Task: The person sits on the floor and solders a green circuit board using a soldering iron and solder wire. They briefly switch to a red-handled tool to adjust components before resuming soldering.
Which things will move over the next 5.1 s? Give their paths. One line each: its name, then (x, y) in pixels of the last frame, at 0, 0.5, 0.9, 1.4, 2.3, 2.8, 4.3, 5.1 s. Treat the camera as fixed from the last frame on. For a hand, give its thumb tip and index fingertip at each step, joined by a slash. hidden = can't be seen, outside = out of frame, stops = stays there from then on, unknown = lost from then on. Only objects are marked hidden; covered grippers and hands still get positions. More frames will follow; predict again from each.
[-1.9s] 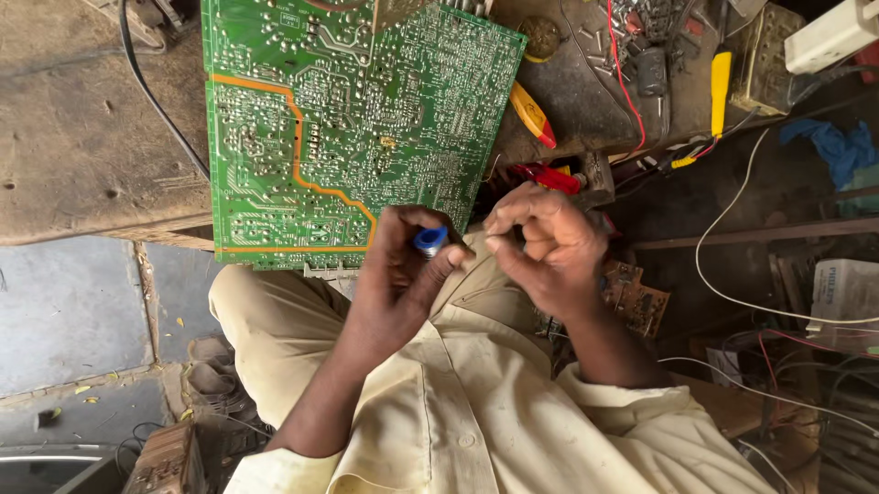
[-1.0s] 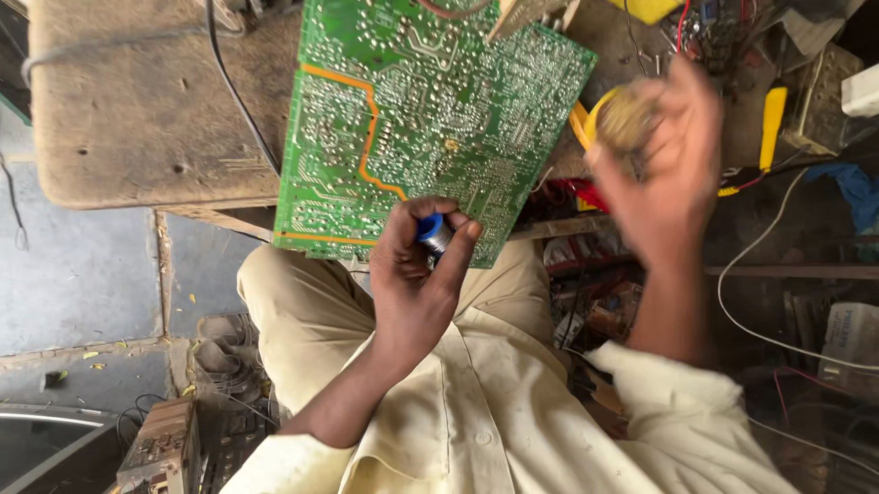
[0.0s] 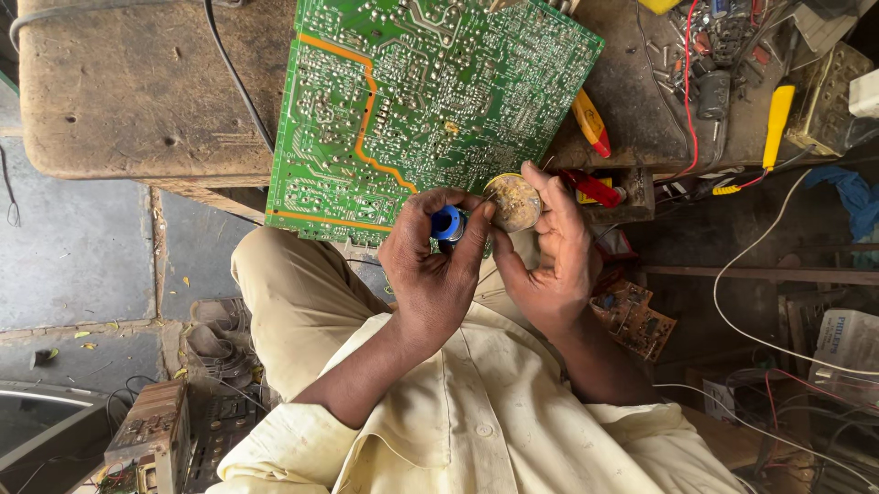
blue spool of solder wire: (448, 225) (441, 217) (405, 225) (312, 251) (228, 255) (203, 253) (210, 23) (250, 5)
round yellow flux tin: (512, 203) (507, 199) (646, 104) (634, 80) stops
yellow-handled soldering iron: (782, 104) (782, 104) (782, 104) (782, 104) (807, 155) (798, 399) (604, 128) (562, 94)
left hand: (486, 206)/(462, 197) (478, 203)/(458, 190) (446, 211)/(419, 199) (348, 224)/(319, 222) (262, 225)/(230, 226) (236, 220)/(203, 223) (270, 8)/outside outside
right hand: (496, 224)/(562, 177) (490, 226)/(545, 166) (621, 115)/(699, 74) (727, 151)/(788, 139) (783, 266)/(784, 252) (784, 299)/(782, 271) (646, 160)/(650, 154) (602, 123)/(608, 118)

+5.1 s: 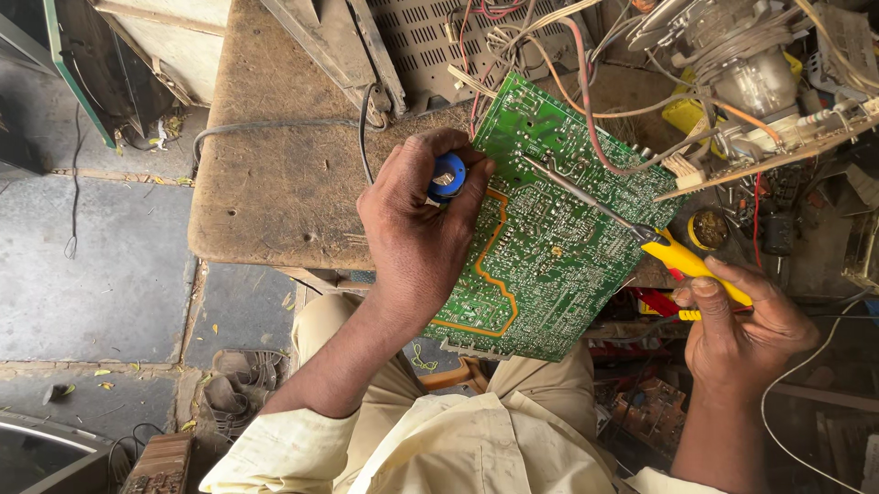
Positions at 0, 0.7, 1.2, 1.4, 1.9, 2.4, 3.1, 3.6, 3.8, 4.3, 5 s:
blue spool of solder wire: (445, 177) (452, 176) (454, 177) (457, 178) (463, 177) (465, 174) (472, 173) (475, 177) stops
left hand: (489, 165)/(463, 144) (490, 166)/(468, 146) (491, 165)/(469, 148) (495, 166)/(472, 146) (499, 167)/(478, 146) (502, 166)/(481, 146) (501, 167)/(485, 143) (502, 171)/(490, 142) stops
right hand: (699, 278)/(706, 275) (697, 283)/(707, 278) (698, 284)/(707, 279) (694, 283)/(704, 278) (700, 278)/(712, 268) (701, 265)/(716, 250) (705, 268)/(719, 246) (706, 277)/(715, 255) stops

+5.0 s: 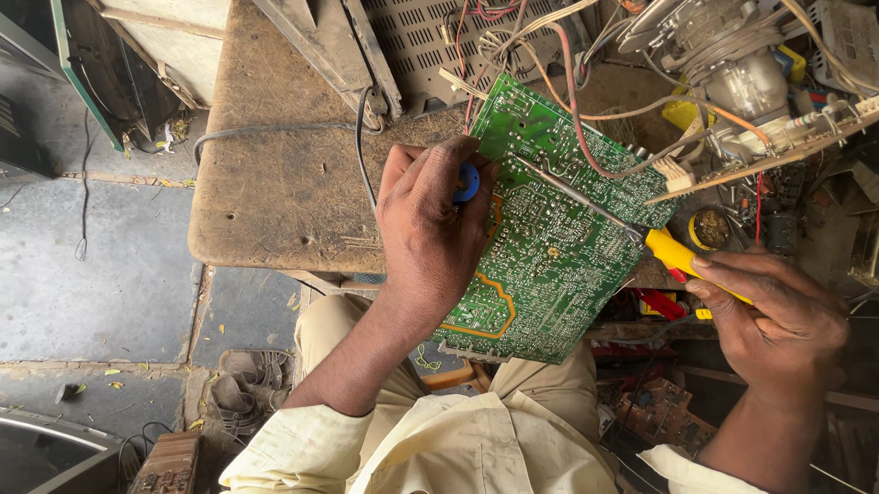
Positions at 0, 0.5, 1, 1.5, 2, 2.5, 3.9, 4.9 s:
blue spool of solder wire: (466, 182) (464, 181) (466, 183) (465, 181) (465, 181) (463, 178) (461, 182) (310, 159)
yellow-handled soldering iron: (663, 246) (664, 247) (664, 247) (663, 249) (668, 232) (667, 226) (657, 252) (660, 251)
left hand: (494, 173)/(479, 144) (494, 171)/(474, 145) (493, 175)/(478, 147) (493, 171)/(477, 142) (493, 170)/(477, 145) (493, 168)/(476, 141) (494, 170)/(474, 143) (345, 137)/(317, 124)
right hand: (695, 276)/(704, 259) (697, 276)/(701, 260) (697, 275)/(701, 255) (696, 281)/(701, 265) (697, 258)/(709, 239) (703, 249)/(711, 228) (684, 280)/(697, 264) (681, 273)/(692, 252)

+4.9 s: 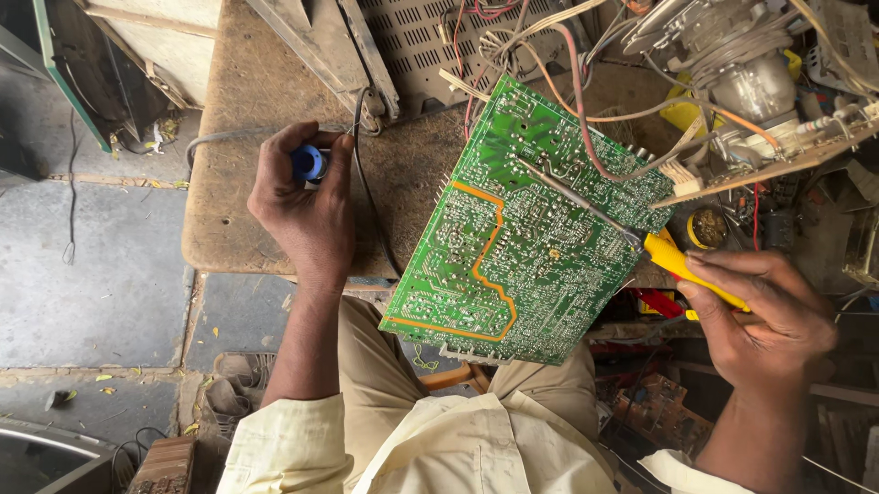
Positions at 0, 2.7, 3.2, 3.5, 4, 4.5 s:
yellow-handled soldering iron: (663, 252) (825, 239) stops
translucent dark red screwdriver: (659, 303) (659, 303) (659, 303) (659, 303) (659, 303) (711, 299)
wooden tool drawer: (646, 316) (620, 316) (641, 323) (638, 331) (642, 329) (626, 334)
left hand: (343, 140)/(315, 128) (354, 175)/(334, 166) (365, 169)/(342, 162) (361, 177)/(338, 171) unknown
right hand: (683, 274)/(695, 254) (639, 304)/(645, 293) (571, 350)/(598, 324) (567, 369)/(595, 344) (600, 362)/(606, 340) (655, 318)/(657, 301)

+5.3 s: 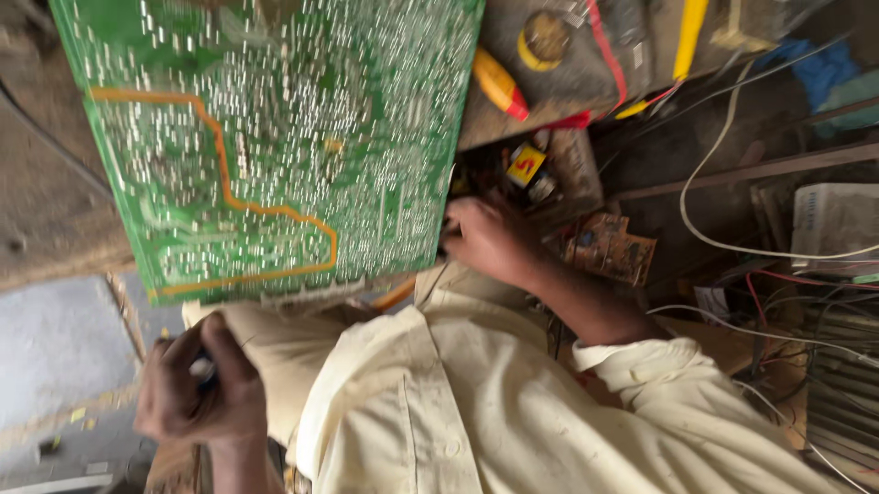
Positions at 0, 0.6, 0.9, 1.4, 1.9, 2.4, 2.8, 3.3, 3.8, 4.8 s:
blue spool of solder wire: (205, 372) hidden hidden hidden hidden outside outside outside stops
small red-handled screwdriver: hidden (602, 69) (625, 2) (583, 37) (581, 39) (589, 31) (525, 60) (299, 31) (284, 38) (293, 23)
wooden tool drawer: (522, 182) (497, 171) stops
left hand: (211, 315)/(210, 326) outside/(13, 223) outside outside outside outside outside outside stops
right hand: (448, 237)/(448, 224) (607, 114)/(602, 80) (599, 57)/(601, 27) (559, 50)/(570, 28) (560, 53)/(570, 39) (569, 38)/(583, 25) (518, 67)/(539, 34) (312, 55)/(309, 11) (297, 63)/(288, 33) (301, 26)/(300, 6)

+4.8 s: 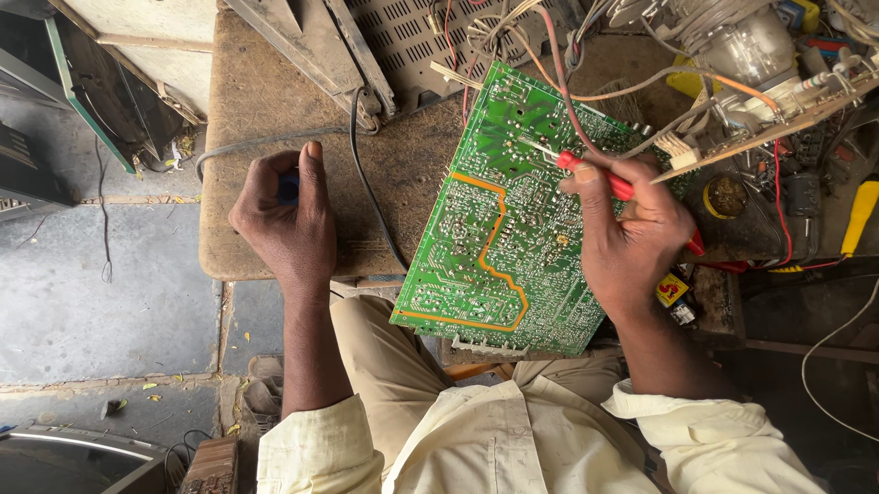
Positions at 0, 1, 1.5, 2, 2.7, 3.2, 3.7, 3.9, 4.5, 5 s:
small red-handled screwdriver: (577, 166) (570, 169) (571, 178) (566, 186) (564, 172) (589, 190) (590, 186) (600, 185) (626, 190) (615, 195)
right hand: (585, 170)/(586, 156) (573, 177)/(583, 157) (575, 188)/(588, 167) (564, 194)/(577, 181) (566, 182)/(580, 163) (591, 201)/(603, 181) (593, 194)/(603, 176) (595, 194)/(609, 178) (616, 198)/(637, 185) (606, 202)/(625, 187)

